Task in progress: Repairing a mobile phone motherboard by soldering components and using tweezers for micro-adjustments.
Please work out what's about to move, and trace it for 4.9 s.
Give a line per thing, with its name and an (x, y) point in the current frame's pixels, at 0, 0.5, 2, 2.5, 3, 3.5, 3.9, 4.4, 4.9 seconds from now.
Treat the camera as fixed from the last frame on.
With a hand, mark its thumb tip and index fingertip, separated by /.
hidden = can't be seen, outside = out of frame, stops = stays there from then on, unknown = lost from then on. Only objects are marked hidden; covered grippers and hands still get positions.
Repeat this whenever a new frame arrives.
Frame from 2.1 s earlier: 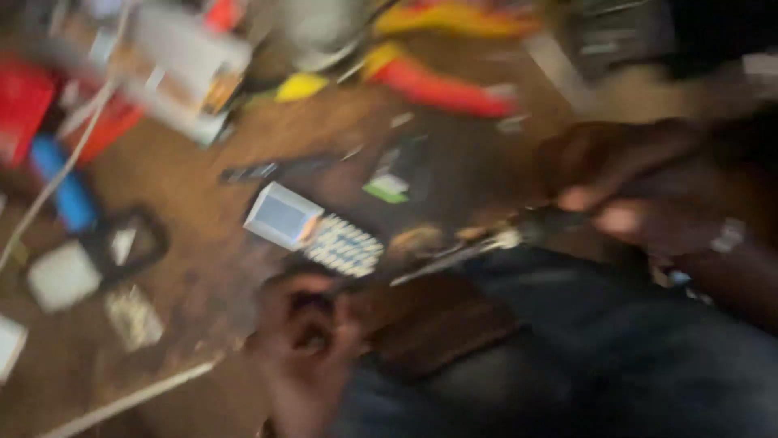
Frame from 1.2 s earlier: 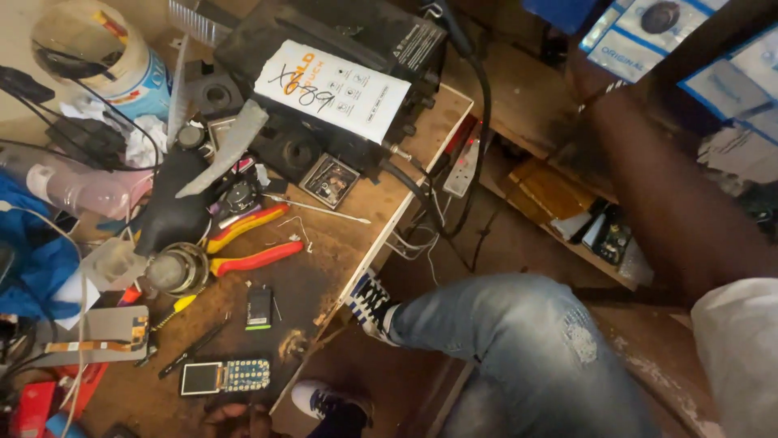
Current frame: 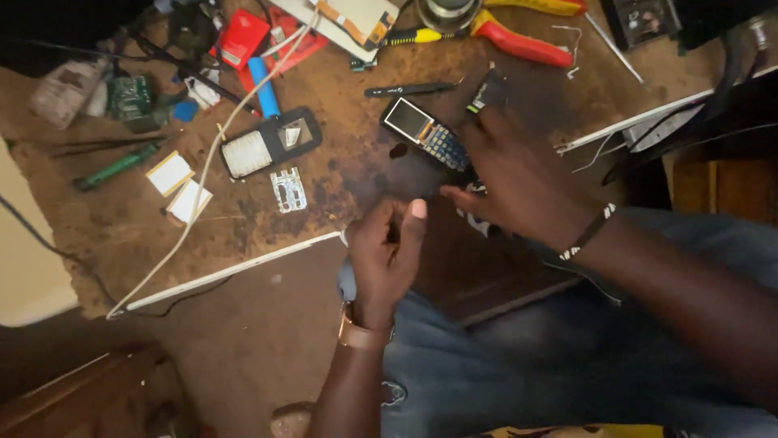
opened keypad phone with blue circuit board and screen: (425, 133) (435, 160) (428, 271) (431, 270) (432, 270) (433, 270) (432, 268) (436, 265) (435, 258)
left hand: (417, 205)/(407, 236) (368, 229)/(367, 226) (439, 235)/(445, 198) (441, 232)/(449, 196) (437, 237)/(446, 195) stops
right hand: (448, 193)/(469, 151) (476, 200)/(468, 144) (474, 255)/(467, 233) (485, 232)/(472, 209) (483, 232)/(472, 212) (477, 229)/(471, 213) (479, 235)/(477, 211) (481, 227)/(474, 205) (480, 230)/(471, 204)

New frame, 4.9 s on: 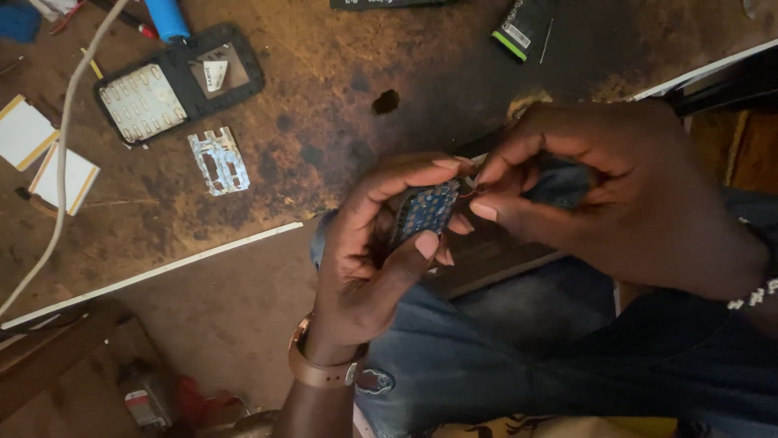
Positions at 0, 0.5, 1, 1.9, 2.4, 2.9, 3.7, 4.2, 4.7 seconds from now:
left hand: (433, 234)/(442, 175) (430, 232)/(439, 168) (433, 226)/(442, 162) (434, 229)/(445, 171) (430, 232)/(442, 171) (434, 231)/(450, 177) (436, 229)/(453, 176) (434, 229)/(454, 175) (439, 225)/(460, 171)
right hand: (489, 215)/(476, 178) (489, 195)/(470, 170) (499, 193)/(478, 172) (484, 204)/(479, 186) (498, 195)/(488, 166) (477, 202)/(469, 177) (468, 197)/(479, 169) (472, 194)/(477, 168) (474, 198)/(475, 191)

